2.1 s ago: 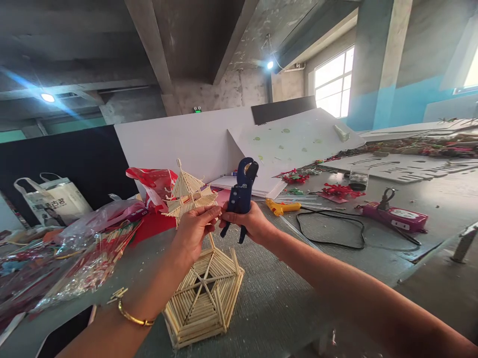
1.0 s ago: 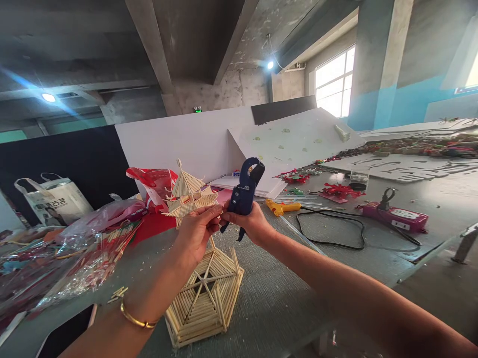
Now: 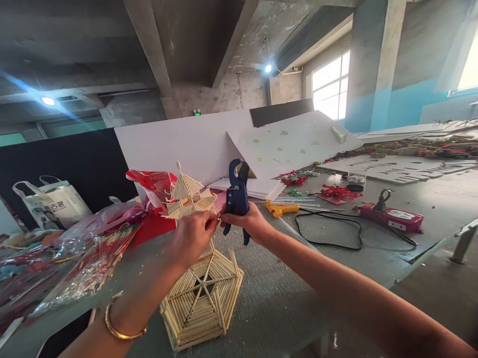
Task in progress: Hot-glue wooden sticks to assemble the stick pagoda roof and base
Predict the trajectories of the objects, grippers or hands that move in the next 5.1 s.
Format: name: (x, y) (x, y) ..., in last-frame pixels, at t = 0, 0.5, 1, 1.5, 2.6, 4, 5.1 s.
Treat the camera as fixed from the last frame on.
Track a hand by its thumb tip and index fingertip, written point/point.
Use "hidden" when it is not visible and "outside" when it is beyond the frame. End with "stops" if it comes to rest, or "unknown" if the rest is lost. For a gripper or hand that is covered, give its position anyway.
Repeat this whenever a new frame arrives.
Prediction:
dark blue cutting pliers: (238, 197) (233, 198) (238, 196) (241, 193) (230, 215) (237, 211) (253, 208)
short wooden stick: (219, 217) (218, 215) (218, 212) (223, 215) (205, 196) hidden hidden
left hand: (217, 221)/(218, 226) (216, 224)/(221, 212) (226, 225)/(224, 212) (224, 218)/(228, 225) (203, 203)/(204, 206) (220, 199)/(216, 196) (167, 235)/(160, 244)
right hand: (221, 218)/(224, 214) (221, 222)/(225, 218) (223, 221)/(227, 218) (225, 216)/(229, 212) (229, 226)/(233, 229) (229, 218)/(241, 226) (244, 207)/(251, 216)

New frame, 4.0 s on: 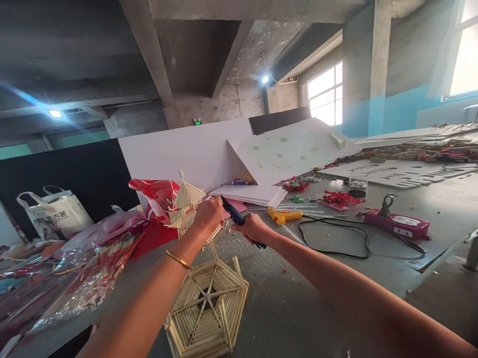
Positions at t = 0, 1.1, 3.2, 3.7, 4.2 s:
dark blue cutting pliers: (240, 219) (256, 216) hidden (210, 243) (210, 243)
left hand: (222, 207)/(219, 204) (169, 245)/(163, 255) unknown
right hand: (232, 227)/(244, 234) (246, 215)/(253, 224) unknown

